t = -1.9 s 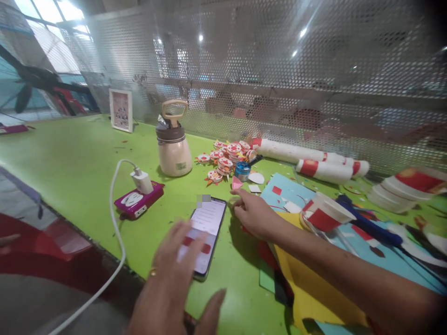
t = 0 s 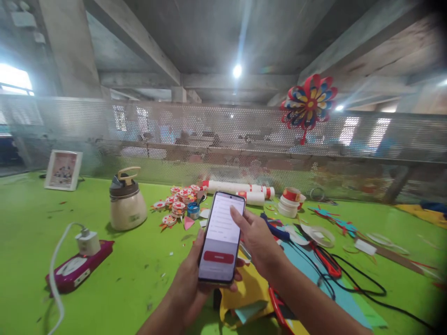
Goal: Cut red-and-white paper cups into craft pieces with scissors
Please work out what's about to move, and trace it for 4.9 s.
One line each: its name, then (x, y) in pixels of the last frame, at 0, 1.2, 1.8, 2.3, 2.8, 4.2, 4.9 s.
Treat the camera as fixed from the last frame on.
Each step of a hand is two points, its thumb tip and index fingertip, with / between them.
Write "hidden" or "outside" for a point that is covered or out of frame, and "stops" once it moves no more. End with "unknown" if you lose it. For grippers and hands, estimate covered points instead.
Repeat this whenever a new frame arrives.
black smartphone: (222, 239) (219, 240) (220, 243) (220, 244) (218, 242) (219, 244) (210, 238)
left hand: (208, 232)/(234, 237) (203, 233)/(231, 237) (205, 235)/(231, 240) (203, 236)/(235, 246) (203, 236)/(234, 244) (203, 238)/(228, 241) (196, 233)/(226, 240)
right hand: (231, 208)/(222, 207) (224, 226)/(221, 219) (226, 214)/(220, 217) (227, 210)/(220, 219) (233, 219)/(225, 233) (217, 226)/(218, 222) (241, 244)/(237, 252)

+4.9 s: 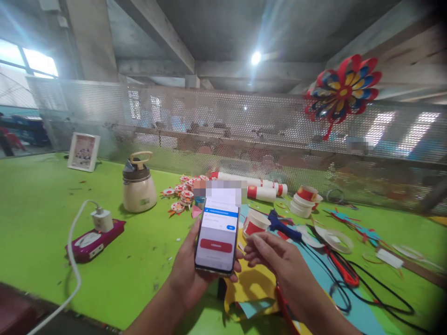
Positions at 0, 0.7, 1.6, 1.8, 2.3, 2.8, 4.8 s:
black smartphone: (219, 229) (219, 230) (207, 212) (201, 192) (183, 194) (184, 197) (179, 205)
left hand: (205, 223)/(236, 233) (205, 225)/(227, 223) (196, 208)/(219, 212) (189, 189)/(210, 194) (175, 192)/(189, 197) (177, 193)/(191, 200) (177, 202)/(174, 197)
right hand: (252, 239)/(247, 246) (235, 273)/(232, 258) (239, 288)/(247, 313) (236, 294)/(246, 321) (231, 294)/(243, 322) (230, 296)/(242, 323) (225, 303)/(240, 329)

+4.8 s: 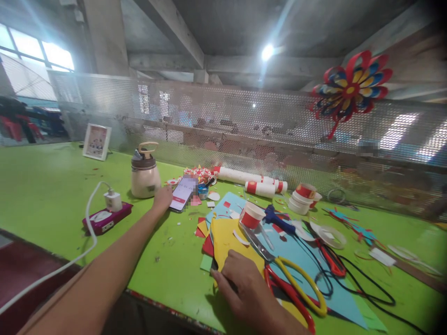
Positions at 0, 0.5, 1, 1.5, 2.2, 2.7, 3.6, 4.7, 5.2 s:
large scissors with red and yellow handles: (270, 259) (270, 259) (271, 259) (272, 263) (279, 255) (277, 254) (277, 246) (277, 253) (278, 252)
partly cut red-and-white paper cup: (251, 217) (251, 217) (251, 217) (240, 226) (252, 222) (250, 218) (250, 196) (258, 205) (261, 205)
left hand: (179, 191)/(177, 186) (211, 187)/(210, 192) (241, 202)/(237, 214) (234, 215)/(236, 209) (242, 222)/(243, 202) (249, 227)/(242, 208) (248, 205)/(241, 192) (251, 216)/(245, 197) (250, 207)/(246, 195)
right hand: (215, 273)/(226, 294) (221, 287)/(231, 305) (294, 289)/(286, 278) (297, 291)/(280, 258) (297, 282)/(282, 254) (282, 280)/(278, 254) (274, 252)/(267, 247) (273, 270)/(270, 248) (274, 265)/(273, 250)

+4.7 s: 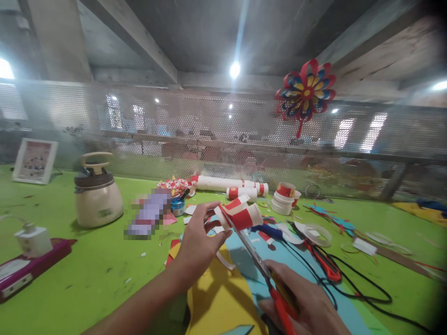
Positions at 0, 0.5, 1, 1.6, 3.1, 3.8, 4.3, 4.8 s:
large scissors with red and yellow handles: (266, 273) (267, 271) (267, 269) (266, 272) (269, 281) stops
partly cut red-and-white paper cup: (237, 215) (240, 213) (242, 212) (241, 214) (243, 222) stops
left hand: (231, 229)/(221, 207) (227, 220)/(222, 204) (228, 220)/(223, 206) (227, 218)/(223, 207) (227, 221)/(228, 215) (224, 220)/(227, 213) (224, 219)/(225, 204) (222, 216)/(224, 199)
right hand: (264, 300)/(258, 268) (265, 291)/(261, 269) (264, 295)/(263, 273) (262, 299)/(263, 275) (272, 301)/(260, 290) (278, 314)/(262, 292) (275, 314)/(257, 285) (279, 318)/(258, 286)

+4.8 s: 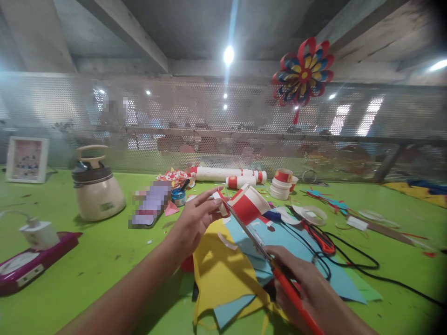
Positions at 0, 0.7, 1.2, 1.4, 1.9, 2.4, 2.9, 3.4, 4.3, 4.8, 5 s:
partly cut red-and-white paper cup: (245, 206) (247, 205) (250, 205) (252, 206) (250, 207) (253, 210) (253, 209) (256, 213) (246, 221) stops
right hand: (279, 286)/(259, 261) (269, 279)/(256, 257) (273, 277)/(258, 250) (274, 279)/(258, 250) (271, 273)/(255, 246) (268, 274)/(253, 250) (270, 274)/(254, 245) (267, 277)/(251, 249) (268, 274)/(251, 246) (271, 274)/(251, 246) (274, 276)/(254, 250)

